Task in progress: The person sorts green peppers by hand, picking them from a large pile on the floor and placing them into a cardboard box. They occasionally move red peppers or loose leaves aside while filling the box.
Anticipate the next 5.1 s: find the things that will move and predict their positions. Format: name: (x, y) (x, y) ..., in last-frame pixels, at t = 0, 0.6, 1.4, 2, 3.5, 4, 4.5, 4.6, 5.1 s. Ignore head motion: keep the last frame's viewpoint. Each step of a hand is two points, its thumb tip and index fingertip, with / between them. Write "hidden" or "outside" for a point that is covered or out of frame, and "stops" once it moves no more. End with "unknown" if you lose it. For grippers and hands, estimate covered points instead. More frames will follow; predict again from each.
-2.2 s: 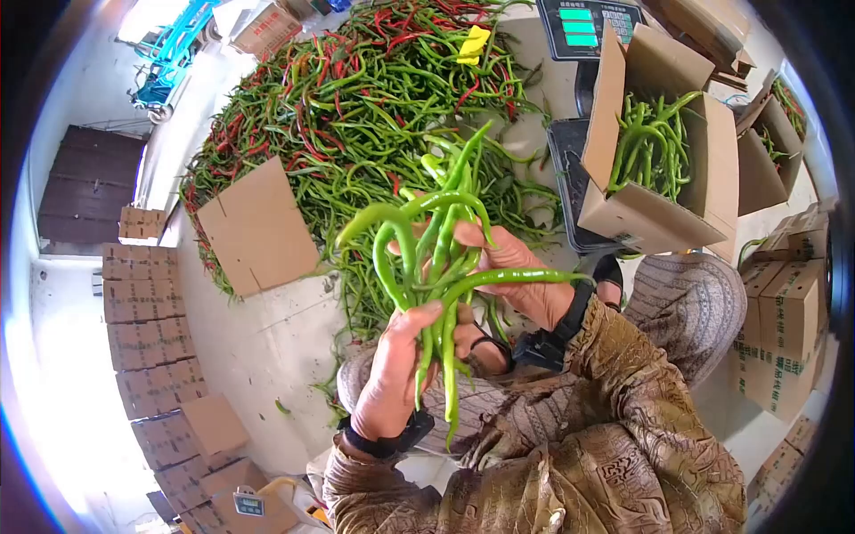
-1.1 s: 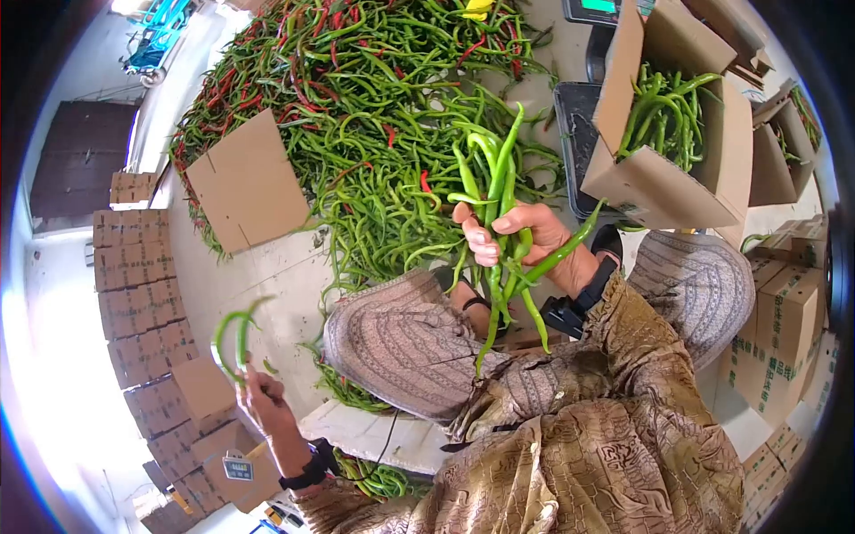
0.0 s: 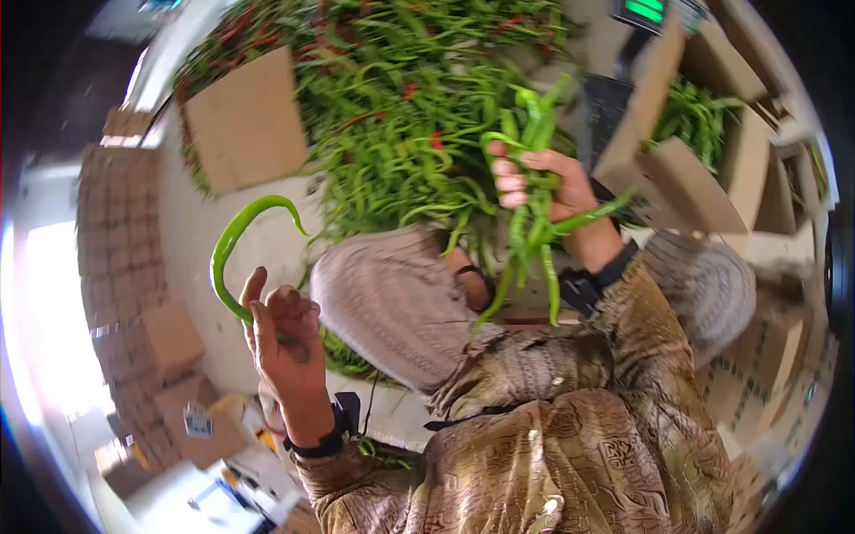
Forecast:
bunch of green peppers: (534, 194) (554, 187) (560, 165) (557, 185) (556, 172) (574, 179) (607, 167) stops
hooked green pepper: (230, 234) (515, 202) (388, 216) (491, 180) (508, 195) (489, 123) (545, 122) (537, 126) (530, 142)
small bunch of green peppers: hidden hidden (409, 233) (488, 199) (492, 183) (407, 145) (417, 147) (417, 148) (431, 174)
left hand: (254, 303)/(258, 269) (532, 253)/(532, 226) (427, 262)/(421, 225) (510, 233)/(513, 217) (536, 220)/(516, 185) (462, 157)/(474, 143) (481, 169)/(508, 147) (487, 177)/(504, 151) (506, 199)/(501, 157)
right hand: (532, 155)/(493, 148) (554, 140)/(532, 136) (538, 158)/(537, 147) (545, 184)/(527, 168) (536, 202)/(527, 173) (557, 182)/(542, 169) (598, 180)/(568, 142) (599, 177)/(569, 145) (584, 176)/(564, 159)

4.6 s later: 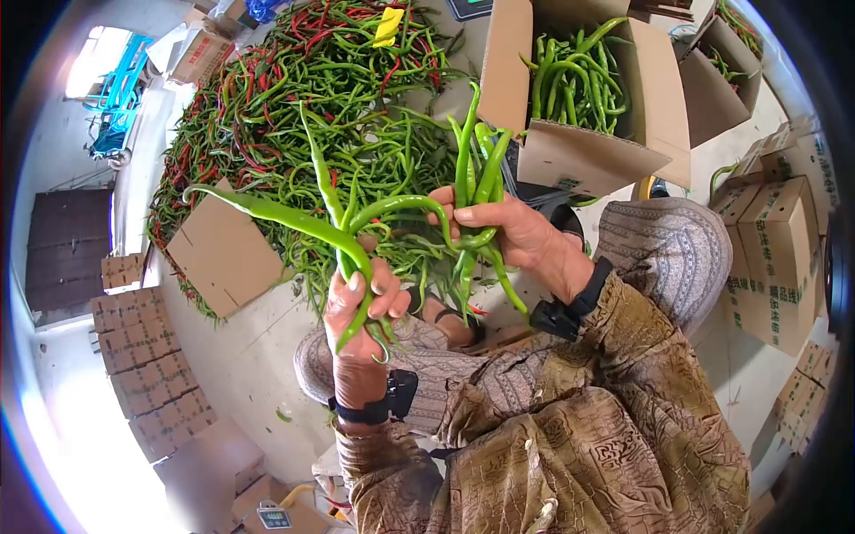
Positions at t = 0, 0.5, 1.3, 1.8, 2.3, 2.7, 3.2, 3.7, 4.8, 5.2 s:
bunch of green peppers: (476, 194) (474, 199) (465, 214) (456, 221) (439, 222) (433, 229) (397, 240) (382, 244) (457, 215) (461, 221)
small bunch of green peppers: (343, 240) (367, 255) (584, 77) stops
left hand: (348, 278)/(368, 240) (377, 283)/(371, 245) (357, 169)/(349, 146) (452, 255)/(435, 219) (421, 245)/(412, 226) (443, 251)/(432, 224) (399, 245)/(404, 230) (388, 251)/(386, 234) (451, 278)/(432, 240) (433, 281)/(434, 256)
right hand: (461, 215)/(432, 196) (446, 223)/(433, 210) (450, 238)/(424, 216) (442, 203)/(421, 217) (433, 233)/(418, 214) (436, 227)/(421, 218) (448, 216)/(425, 211) (453, 225)/(435, 231) (453, 208)/(428, 202) (450, 219)/(431, 206)

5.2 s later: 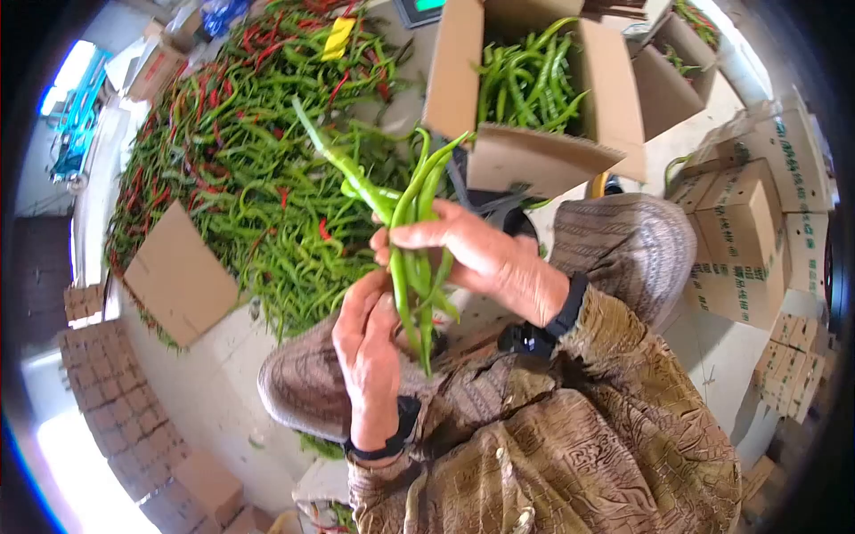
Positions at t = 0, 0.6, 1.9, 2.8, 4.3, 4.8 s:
bunch of green peppers: (412, 234) (532, 65) hidden hidden hidden hidden
left hand: (385, 298)/(385, 271) (285, 334)/(284, 306) (353, 217)/(341, 197) (321, 182)/(292, 199) (319, 236)/(294, 243) (321, 249)/(302, 246)
right hand: (398, 233)/(378, 221) (576, 3)/(579, 11) (417, 186)/(432, 177) (403, 164)/(407, 166) (326, 212)/(343, 190) (323, 222)/(328, 210)

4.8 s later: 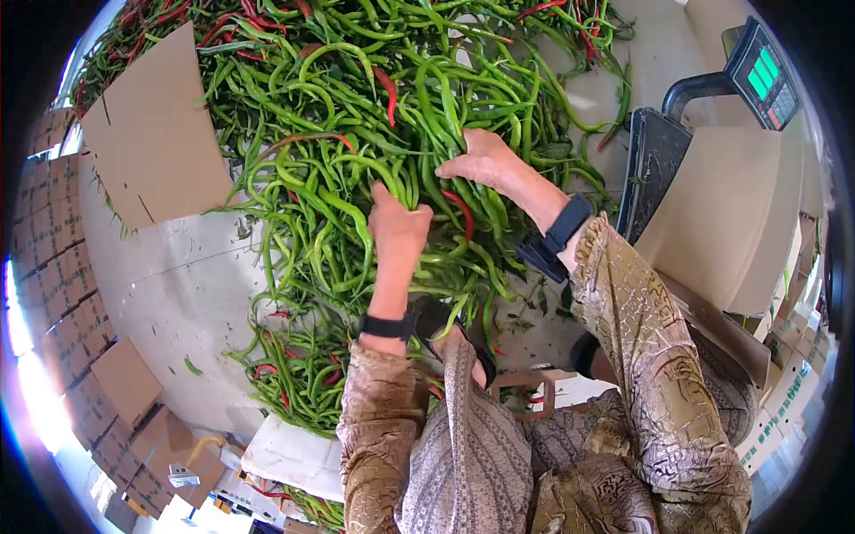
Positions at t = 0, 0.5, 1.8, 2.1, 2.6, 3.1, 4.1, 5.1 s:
large bunch of green peppers: (398, 187) (425, 248) outside outside outside (649, 480) (609, 464) (616, 474)
bunch of long green peppers: (452, 127) (559, 124) (602, 323) (668, 363) (695, 350) (691, 328) (622, 330) (665, 344)
curved pale green pepper: hidden hidden hidden hidden hidden hidden (627, 450) (611, 481)
left hand: (417, 210)/(382, 185) (434, 270)/(437, 226) unknown
right hand: (445, 176)/(451, 155) (577, 135)/(555, 119) (671, 470)/(718, 497) outside/(698, 517) (747, 418)/(736, 410) (770, 357)/(766, 354) (629, 469)/(646, 410) (665, 459)/(684, 414)

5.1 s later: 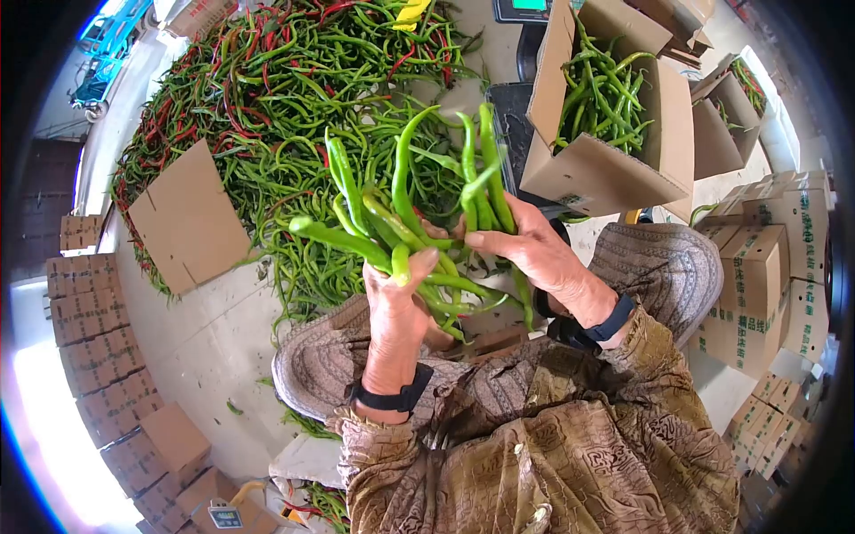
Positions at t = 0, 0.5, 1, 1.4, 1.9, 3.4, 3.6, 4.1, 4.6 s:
large bunch of green peppers: (387, 240) (352, 251) (365, 246) (388, 239) (396, 218) (430, 240) (413, 239) (402, 240) (413, 244)
bunch of long green peppers: (490, 200) (547, 184) (571, 190) (702, 105) (604, 95) stops
curved pale green pepper: (401, 258) (343, 251) (349, 250) (381, 241) (401, 229) (464, 240) (481, 244) (490, 266) (516, 161)
thin curved green pepper: hidden hidden hidden hidden hidden (442, 192) (430, 203) (432, 211) (484, 130)
left hand: (430, 256)/(413, 221) (365, 237)/(357, 227) (374, 238)/(373, 226) (407, 234)/(397, 219) (426, 225)/(409, 208) (450, 256)/(443, 210) (425, 222)/(417, 191) (432, 223)/(424, 205) (435, 229)/(427, 213)
right hand: (469, 243)/(457, 202) (539, 204)/(522, 191) (592, 175)/(547, 142) (718, 75)/(691, 61) (676, 93)/(651, 89) (476, 240)/(455, 221) (469, 258)/(456, 241) (480, 265)/(467, 257) (520, 168)/(493, 159)

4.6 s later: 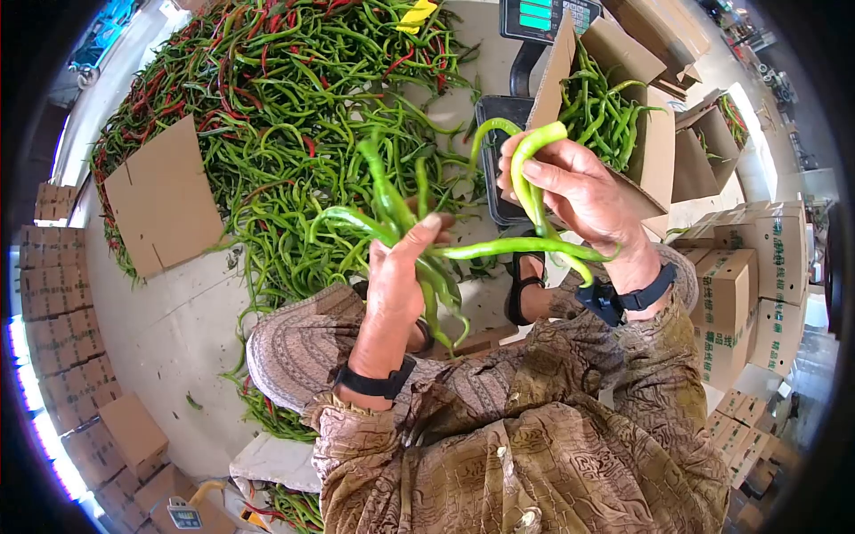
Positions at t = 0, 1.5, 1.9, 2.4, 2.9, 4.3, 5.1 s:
large bunch of green peppers: (407, 234) (359, 234) (390, 264) (401, 244) (399, 243) (415, 248) (403, 233)
curved pale green pepper: (524, 160) hidden (659, 90) hidden hidden hidden hidden
thin curved green pepper: (497, 128) (183, 422) hidden hidden hidden hidden hidden
handful of green peppers: hidden hidden hidden hidden (506, 197) (484, 252) (482, 187)
left hand: (431, 220)/(423, 205) (385, 212)/(373, 205) (388, 229)/(389, 227) (401, 212)/(408, 204) (412, 231)/(409, 209) (432, 225)/(429, 191) (452, 226)/(450, 204)
right hand: (528, 166)/(501, 156) (201, 432)/(199, 428) (688, 187)/(640, 146) (753, 143)/(748, 129) (525, 162)/(481, 156) (489, 270)/(457, 254) (444, 216)/(446, 195)

